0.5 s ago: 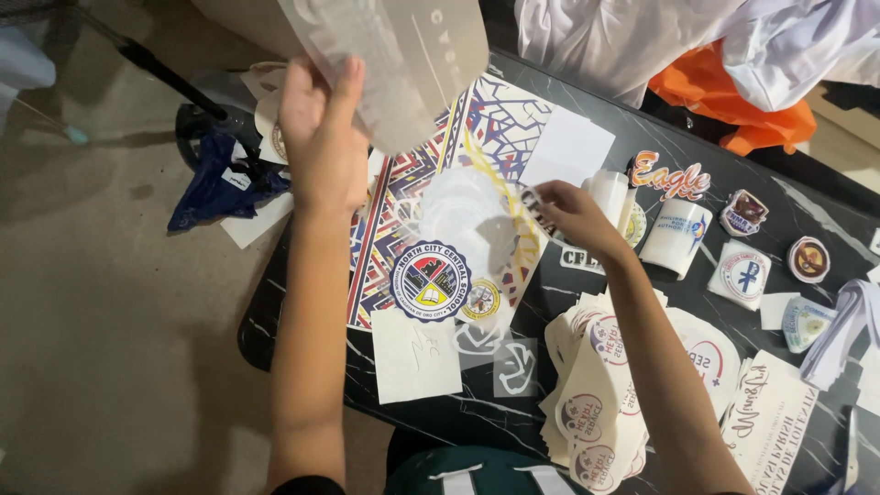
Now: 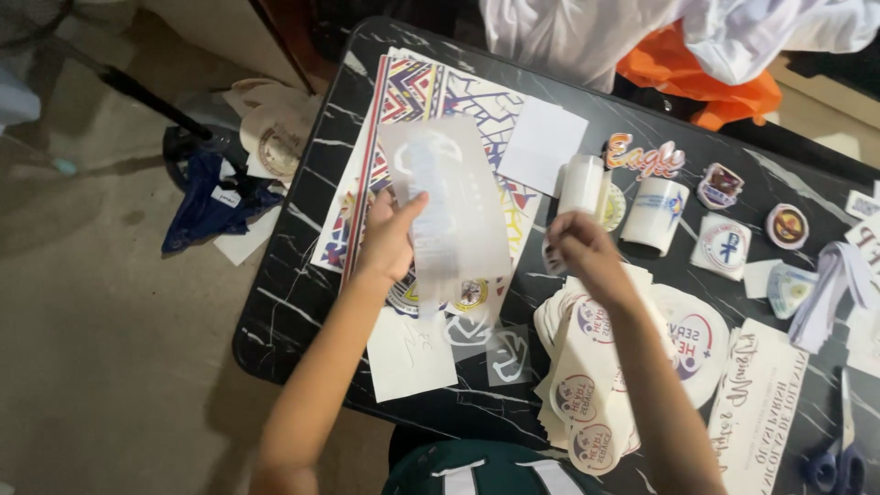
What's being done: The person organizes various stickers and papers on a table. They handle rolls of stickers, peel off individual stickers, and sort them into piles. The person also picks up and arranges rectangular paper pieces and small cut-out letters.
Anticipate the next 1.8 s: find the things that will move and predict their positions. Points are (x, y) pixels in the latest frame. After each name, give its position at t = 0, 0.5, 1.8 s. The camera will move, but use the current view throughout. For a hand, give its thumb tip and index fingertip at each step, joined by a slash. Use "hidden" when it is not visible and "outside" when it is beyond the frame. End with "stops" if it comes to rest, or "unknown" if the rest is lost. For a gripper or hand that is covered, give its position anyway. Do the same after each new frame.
bunch of translucent sticker sheets: (444, 209) (460, 206) (469, 240)
small black-and-white letter sticker: (553, 254) hidden (566, 236)
left hand: (423, 197)/(419, 183) (467, 213)/(460, 189) (463, 259)/(473, 250)
right hand: (555, 241)/(551, 232) (455, 271)/(475, 253) (578, 249)/(570, 219)

